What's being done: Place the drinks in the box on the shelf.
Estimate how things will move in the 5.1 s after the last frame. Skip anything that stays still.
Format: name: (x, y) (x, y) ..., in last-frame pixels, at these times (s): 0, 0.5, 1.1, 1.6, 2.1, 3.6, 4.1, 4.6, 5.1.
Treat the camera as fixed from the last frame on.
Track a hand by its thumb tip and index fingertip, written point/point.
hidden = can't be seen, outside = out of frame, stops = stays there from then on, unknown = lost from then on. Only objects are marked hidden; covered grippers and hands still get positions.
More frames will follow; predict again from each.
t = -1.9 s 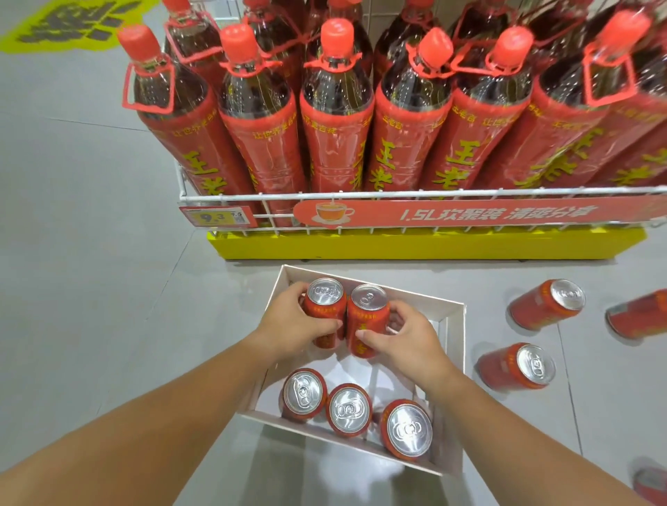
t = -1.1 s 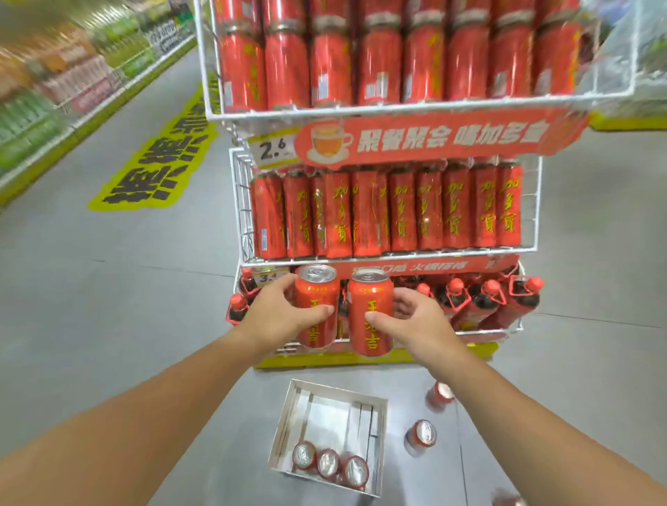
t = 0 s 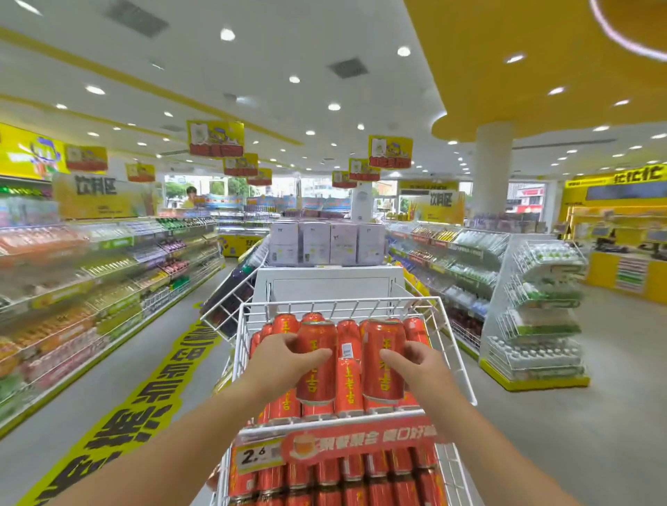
red herbal tea can: (316, 361) (343, 323) (344, 335) (339, 337) (341, 337) (338, 330) stops
red herbal tea can: (382, 360) (384, 321) (370, 333) (366, 334) (365, 336) (369, 340) stops
left hand: (335, 353)/(323, 354) (358, 308)/(345, 318) (359, 322)/(341, 330) (352, 320)/(328, 322) (353, 321)/(328, 317) outside outside outside outside
right hand: (381, 354)/(381, 355) (381, 313)/(386, 309) (368, 321)/(370, 325) (364, 325)/(369, 322) (366, 324)/(372, 317) outside outside outside outside

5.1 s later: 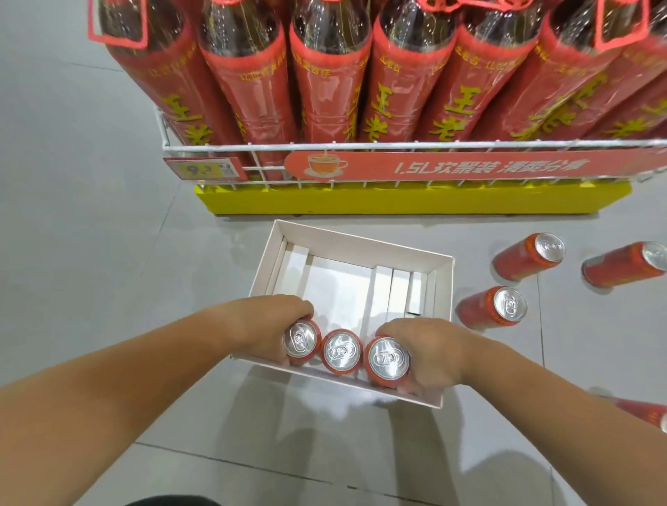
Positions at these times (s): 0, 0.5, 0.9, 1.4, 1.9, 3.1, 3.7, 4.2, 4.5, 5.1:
red herbal tea can: (300, 341) (314, 304) (317, 192) hidden hidden hidden hidden hidden hidden hidden
red herbal tea can: (387, 361) (366, 317) (405, 235) hidden hidden hidden hidden hidden hidden hidden
left hand: (302, 363)/(305, 331) (328, 306)/(325, 286) (325, 194)/(324, 189) unknown
right hand: (402, 387)/(386, 354) (360, 324)/(363, 295) (404, 227)/(398, 211) unknown

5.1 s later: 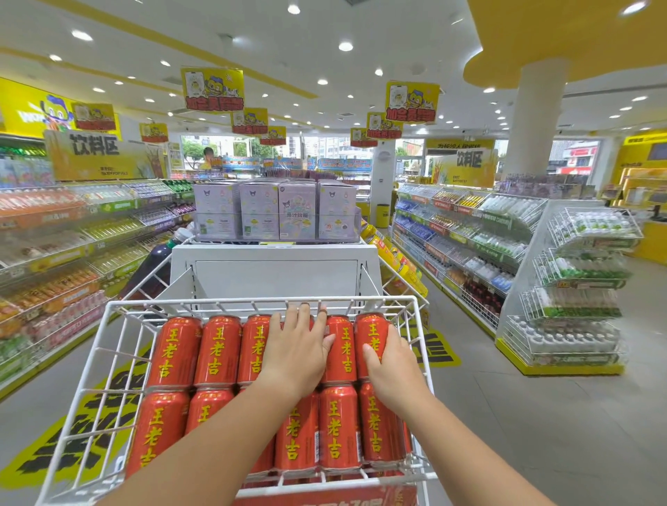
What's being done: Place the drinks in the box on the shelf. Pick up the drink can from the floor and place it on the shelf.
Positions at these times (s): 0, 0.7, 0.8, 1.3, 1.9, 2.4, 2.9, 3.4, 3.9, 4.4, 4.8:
left hand: (333, 332)/(320, 306) (316, 451)/(295, 384) (298, 485)/(285, 395) outside outside outside outside outside outside outside outside
right hand: (366, 342)/(384, 328) (365, 440)/(386, 374) (354, 472)/(378, 387) outside outside outside outside outside outside outside outside

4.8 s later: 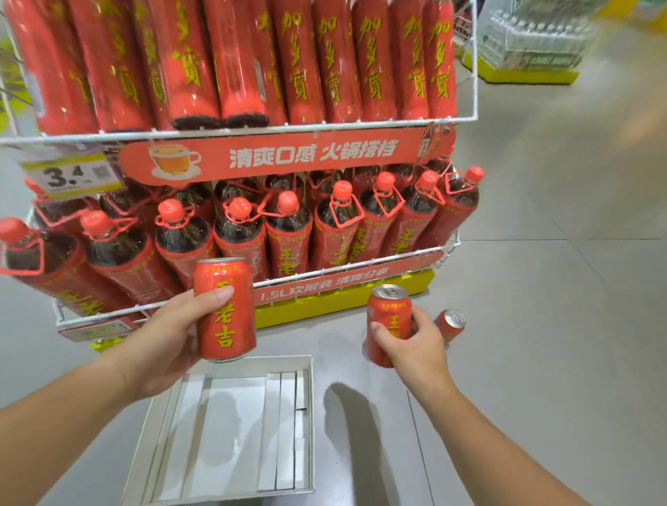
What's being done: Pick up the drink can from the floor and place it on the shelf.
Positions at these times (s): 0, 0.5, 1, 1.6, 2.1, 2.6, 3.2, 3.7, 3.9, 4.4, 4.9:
right hand: (375, 330)/(386, 318) outside unknown

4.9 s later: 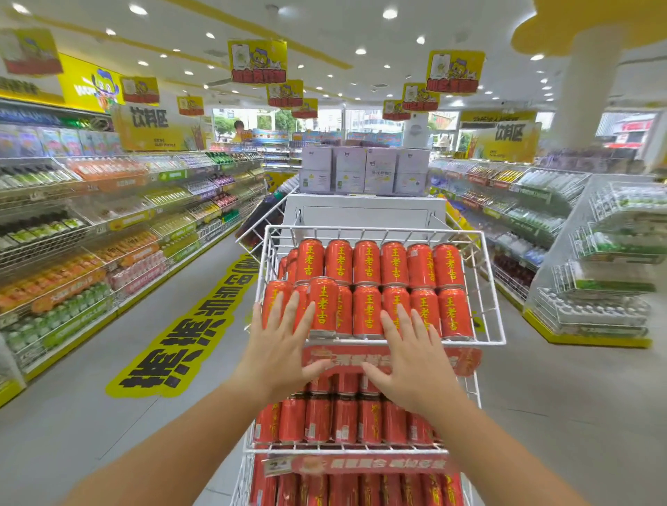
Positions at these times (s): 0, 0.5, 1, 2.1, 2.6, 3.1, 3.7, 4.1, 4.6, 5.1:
red herbal tea can: hidden hidden outside outside outside outside outside (518, 373) (366, 285) (352, 300)
red herbal tea can: hidden hidden outside outside outside outside outside (646, 400) (443, 282) (400, 299)
left hand: (331, 357)/(310, 304) (481, 481)/(447, 406) outside outside outside outside outside/(563, 504) (549, 372)/(516, 362) (392, 270)/(365, 278) (374, 286)/(346, 286)
right hand: (360, 358)/(384, 307) (526, 483)/(526, 417) outside outside outside outside outside (604, 399)/(613, 383) (429, 288)/(443, 267) (394, 297)/(404, 281)

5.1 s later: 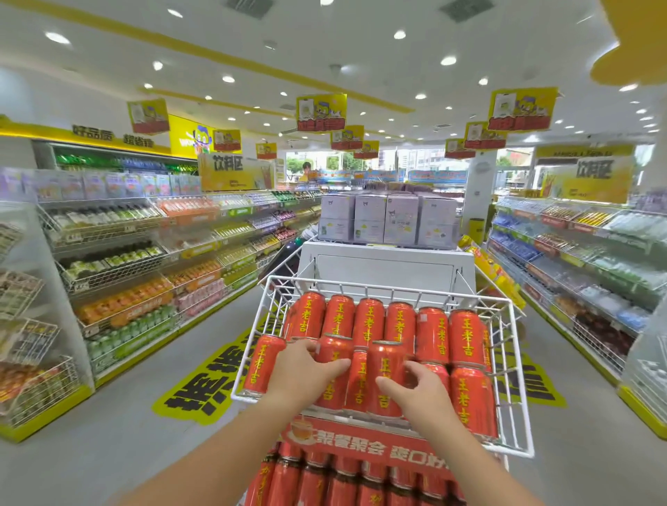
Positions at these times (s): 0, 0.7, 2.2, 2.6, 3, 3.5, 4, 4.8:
red herbal tea can: (332, 371) (345, 379) (338, 371) (338, 371) (338, 371) hidden hidden hidden
left hand: (352, 360)/(327, 355) (358, 365)/(329, 357) (370, 411)/(352, 365) (438, 481)/(417, 408) outside outside outside outside
right hand: (378, 375)/(400, 354) (374, 375)/(403, 364) (414, 402)/(434, 360) (515, 492)/(534, 426) outside outside outside outside

